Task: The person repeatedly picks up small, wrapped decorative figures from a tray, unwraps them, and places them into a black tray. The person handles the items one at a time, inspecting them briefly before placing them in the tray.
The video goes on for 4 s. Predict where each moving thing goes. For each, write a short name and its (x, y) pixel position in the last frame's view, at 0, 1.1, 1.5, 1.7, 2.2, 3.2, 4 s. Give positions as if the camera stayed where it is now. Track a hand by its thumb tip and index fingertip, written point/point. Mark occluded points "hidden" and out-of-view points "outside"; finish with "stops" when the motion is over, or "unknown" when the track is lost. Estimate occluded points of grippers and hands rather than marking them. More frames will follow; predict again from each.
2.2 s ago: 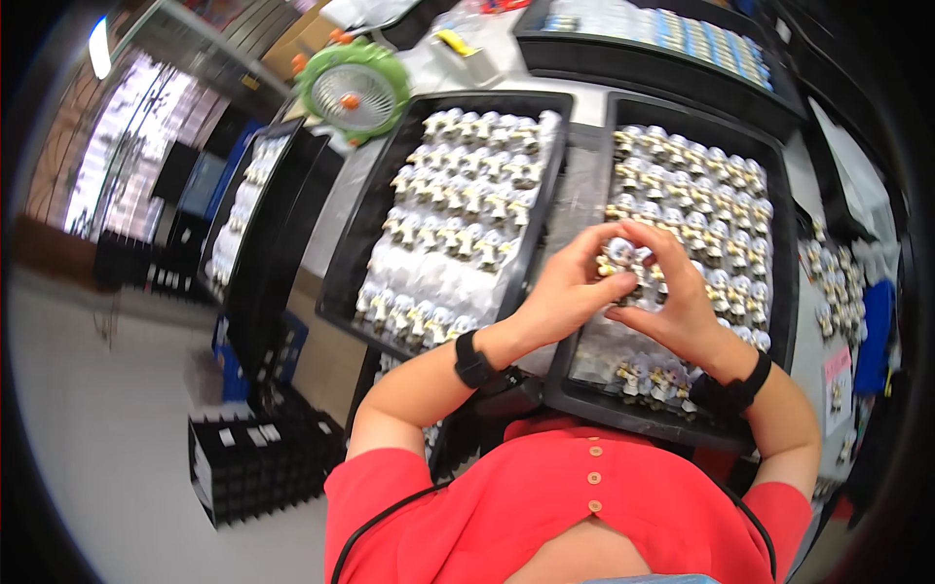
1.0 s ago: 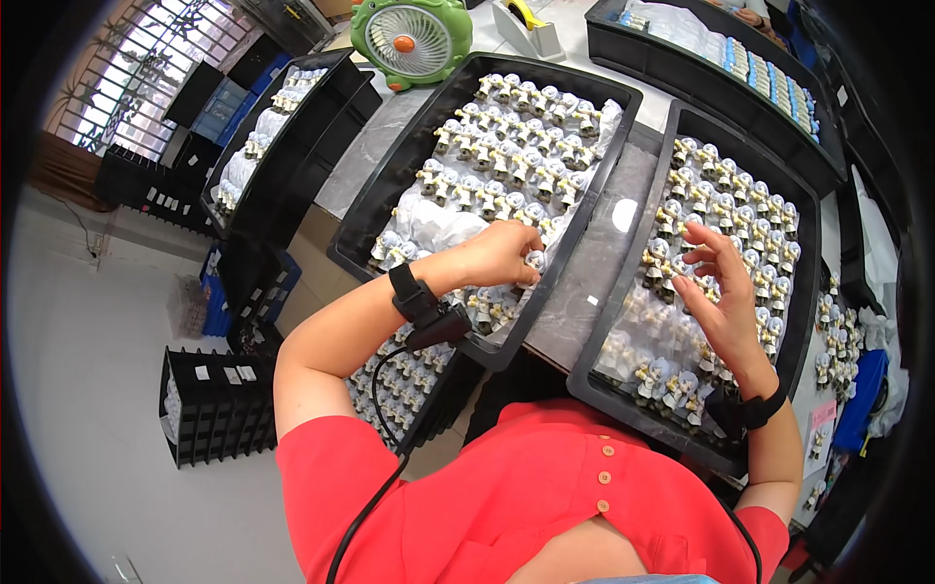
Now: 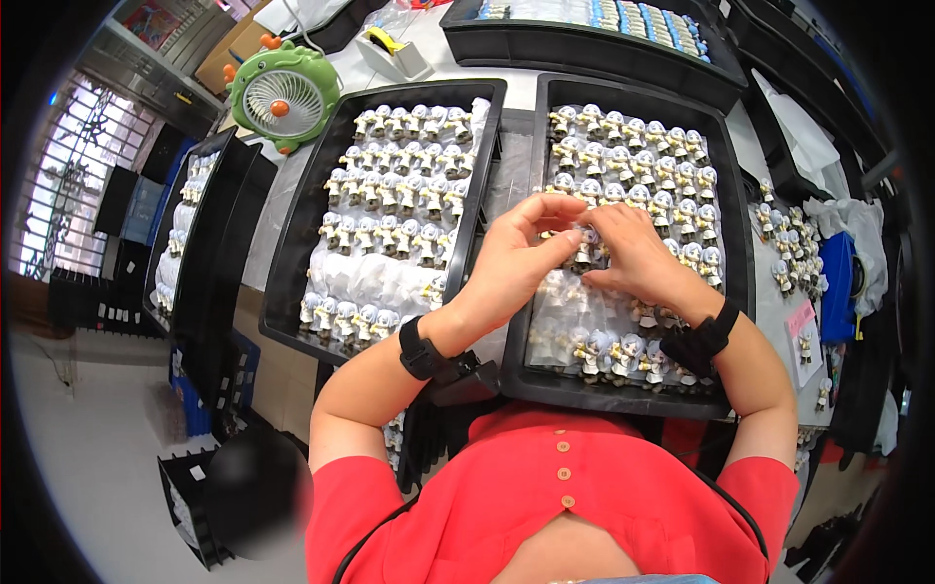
small white and gold figurine: (587, 245) (575, 217) (574, 224) (573, 232) (581, 231) (579, 231) (565, 227)
left hand: (580, 237)/(582, 208) (578, 254)/(558, 199) (570, 234)/(549, 182) (564, 232)/(548, 196) (569, 236)/(558, 203) (572, 236)/(583, 199) (534, 202)/(575, 199)
right hand: (596, 274)/(586, 221) (585, 267)/(581, 169) (586, 274)/(581, 169) (584, 283)/(585, 171) (581, 275)/(590, 177) (570, 272)/(593, 159) (572, 271)/(568, 197)

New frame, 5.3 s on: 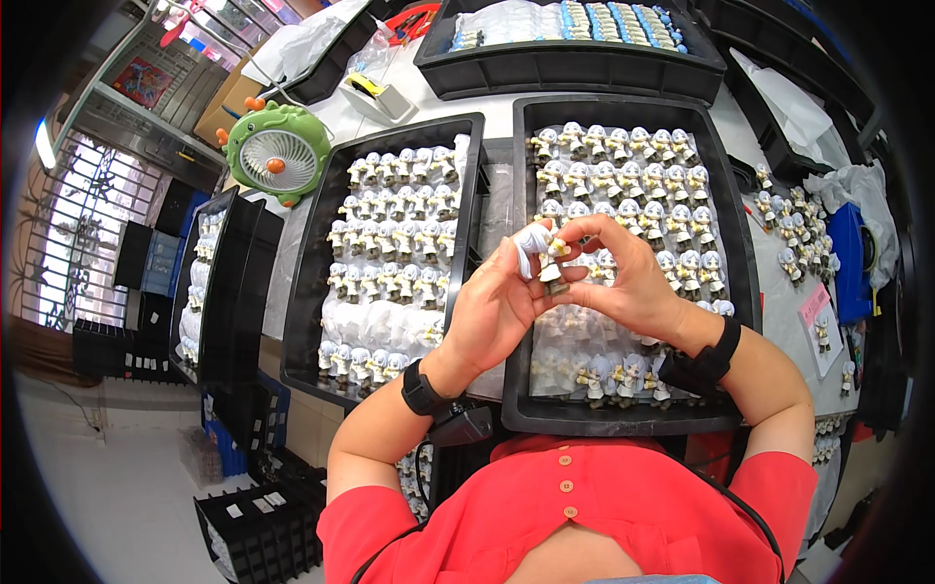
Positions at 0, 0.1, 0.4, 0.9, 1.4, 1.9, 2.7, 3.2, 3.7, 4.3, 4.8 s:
small white and gold figurine: (542, 255) (541, 254) (539, 252) (516, 252) (393, 304) (418, 322) (412, 332) stops
small white and gold figurine: hidden hidden hidden hidden hidden hidden (601, 270) (576, 266) (566, 270) (558, 272) (557, 266)
left hand: (506, 237)/(550, 222) (504, 236)/(550, 220) (502, 235)/(543, 217) (491, 228)/(520, 221) (402, 311)/(392, 293) (423, 330)/(409, 313) (596, 342)/(598, 320) (558, 268)/(552, 235) (545, 260)/(552, 234) (539, 253)/(545, 234) (555, 269)/(544, 231)
right hand: (564, 294)/(565, 239) (565, 293)/(565, 237) (563, 289)/(563, 233) (561, 281)/(560, 233) (571, 263)/(566, 223) (572, 268)/(564, 241) (605, 286)/(598, 259) (585, 280)/(573, 242) (572, 308)/(556, 237) (567, 315)/(547, 237) (562, 313)/(545, 234)

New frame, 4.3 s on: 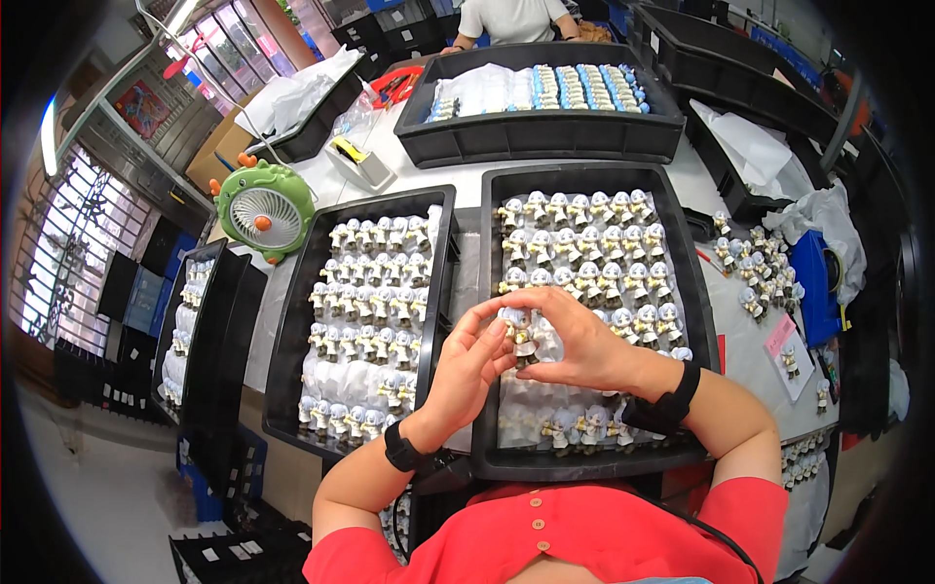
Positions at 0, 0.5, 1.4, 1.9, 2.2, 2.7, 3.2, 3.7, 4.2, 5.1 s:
left hand: (501, 318)/(508, 299) (515, 332)/(506, 297) (519, 330)/(505, 292) (517, 323)/(505, 292) (536, 332)/(519, 296) (534, 331)/(518, 299) (521, 325)/(509, 295) (519, 334)/(512, 304) stops

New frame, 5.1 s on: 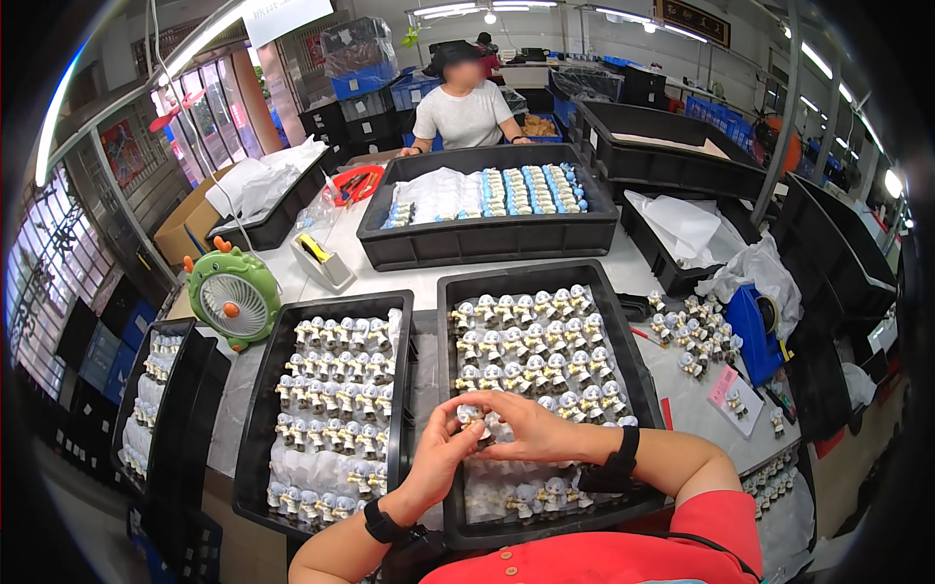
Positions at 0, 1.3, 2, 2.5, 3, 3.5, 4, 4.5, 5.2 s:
small white and gold figurine: (473, 422) (489, 404) (486, 411) (486, 411) (486, 411) (485, 413) stops
left hand: (479, 422)/(470, 399) outside outside outside outside outside outside outside outside
right hand: (480, 458)/(458, 402) (493, 435)/(480, 380) (491, 442)/(474, 388) (491, 442)/(475, 388) (492, 443)/(476, 387) (491, 445)/(475, 392) stops

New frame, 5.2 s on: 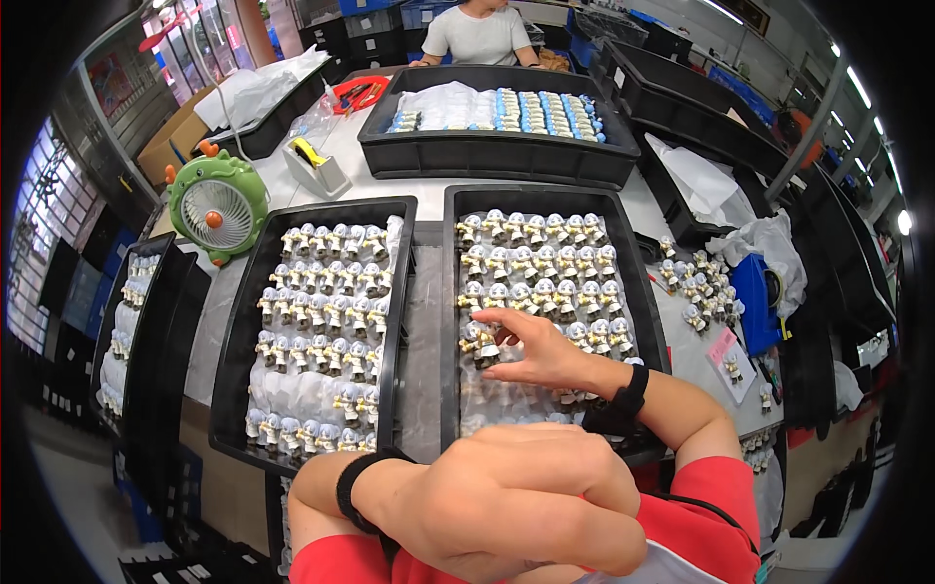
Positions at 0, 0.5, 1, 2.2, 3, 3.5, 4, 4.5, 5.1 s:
small white and gold figurine: (485, 342) (489, 343) (488, 342) (500, 315) (495, 320) (490, 320) (491, 321) (492, 322) (417, 337)
left hand: (599, 561)/(618, 552) (608, 578)/(654, 524) (585, 563)/(646, 466) (482, 316)/(478, 291) (467, 306)/(505, 298) (467, 305)/(502, 296) (460, 302)/(495, 297) (459, 304)/(495, 296) (419, 313)/(428, 300)
right hand: (490, 373)/(475, 314) (493, 374)/(478, 314) (495, 374)/(480, 315) (502, 352)/(512, 259) (498, 362)/(504, 260) (496, 364)/(494, 266) (495, 365)/(485, 282) (499, 362)/(487, 284) (508, 354)/(500, 271)

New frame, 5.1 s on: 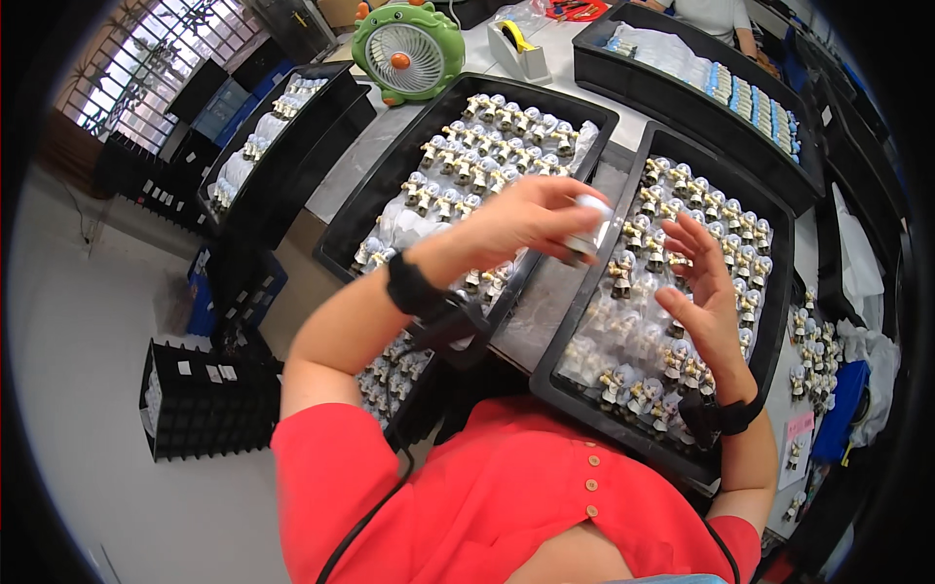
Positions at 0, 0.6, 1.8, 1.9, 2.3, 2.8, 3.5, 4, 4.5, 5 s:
small white and gold figurine: (586, 229) (459, 244) (451, 250) stops
small white and gold figurine: (621, 273) (621, 273) (655, 243) (652, 246) (642, 260) (630, 259) (631, 264) (638, 265) (635, 258) (632, 253)
left hand: (593, 212)/(602, 207) (476, 246)/(463, 232) (641, 266)/(646, 212) (642, 270)/(647, 216) (638, 248)/(643, 221) (618, 226)/(634, 217) (644, 278)/(647, 237) (640, 245)/(662, 237) (630, 228)/(657, 229) (621, 224)/(646, 221)
right hand: (654, 294)/(678, 215) (663, 273)/(672, 224) (637, 287)/(681, 200) (633, 290)/(675, 203) (624, 303)/(663, 210) (626, 305)/(670, 214) (623, 305)/(653, 237) (624, 306)/(671, 217) (622, 307)/(674, 211) (627, 297)/(676, 210)

